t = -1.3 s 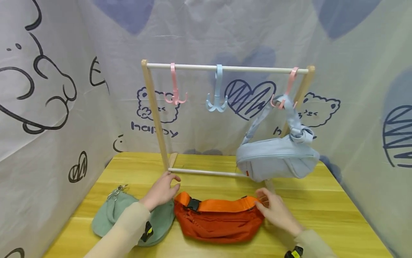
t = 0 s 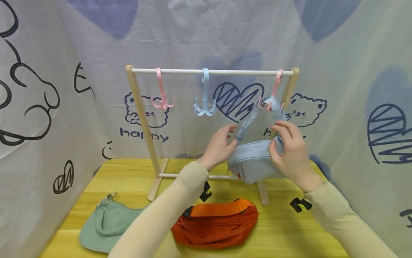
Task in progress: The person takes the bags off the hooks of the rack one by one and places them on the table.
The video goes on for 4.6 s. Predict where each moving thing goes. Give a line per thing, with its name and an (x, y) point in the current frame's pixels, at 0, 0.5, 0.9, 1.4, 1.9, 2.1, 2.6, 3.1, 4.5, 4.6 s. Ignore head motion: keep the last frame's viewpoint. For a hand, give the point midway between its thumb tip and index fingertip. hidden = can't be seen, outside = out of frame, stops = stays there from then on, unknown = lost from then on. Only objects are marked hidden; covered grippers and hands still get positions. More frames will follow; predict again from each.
light blue fabric bag: (264, 159) (264, 159) (263, 161) (256, 165) (253, 167) (252, 167) (251, 167) (250, 160) (251, 168) (252, 167)
left hand: (233, 133) (238, 135) (238, 137) (238, 143) (237, 145) (237, 140) (240, 130) (241, 112) (235, 129) (235, 129)
right hand: (268, 133) (274, 120) (274, 120) (274, 118) (275, 114) (274, 109) (267, 105) (268, 108) (271, 114) (272, 112)

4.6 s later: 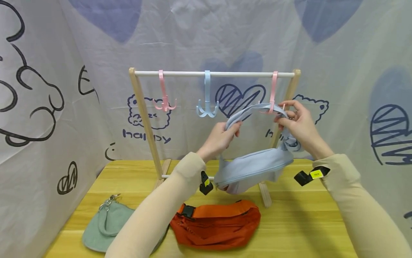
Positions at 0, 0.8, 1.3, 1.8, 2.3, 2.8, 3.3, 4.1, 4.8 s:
light blue fabric bag: (254, 168) (263, 165) (272, 165) (276, 165) (280, 162) (279, 160) (268, 174) (261, 173) (256, 167)
left hand: (236, 130) (239, 129) (256, 110) (262, 110) (263, 110) (264, 109) (263, 114) (250, 127) (243, 113)
right hand: (273, 113) (273, 111) (276, 109) (277, 108) (280, 105) (281, 101) (273, 115) (264, 112) (260, 112)

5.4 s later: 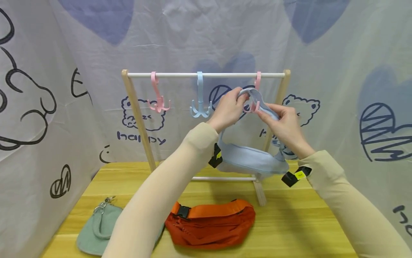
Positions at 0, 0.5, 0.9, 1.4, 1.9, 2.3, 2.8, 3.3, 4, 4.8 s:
light blue fabric bag: (252, 159) (252, 158) (253, 159) (249, 164) (244, 178) (247, 181) (245, 181) (242, 186) (239, 184) (245, 177)
left hand: (244, 99) (249, 94) (252, 93) (252, 103) (245, 117) (243, 122) (241, 123) (236, 127) (219, 134) (227, 165)
right hand: (254, 109) (257, 108) (254, 112) (253, 125) (262, 142) (250, 166) (243, 180) (252, 178) (253, 174) (262, 168)

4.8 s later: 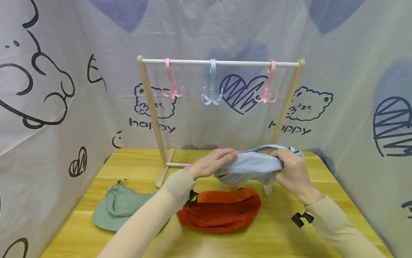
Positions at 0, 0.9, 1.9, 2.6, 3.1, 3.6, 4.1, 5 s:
light blue fabric bag: (254, 166) (255, 175) (256, 180) (281, 183) (295, 202) (299, 213) stops
left hand: (236, 154) (233, 159) (226, 149) (246, 164) (257, 180) (250, 191) (233, 204) (230, 210)
right hand: (270, 159) (268, 159) (278, 161) (299, 159) (305, 174) (308, 184) (298, 182) (263, 193)

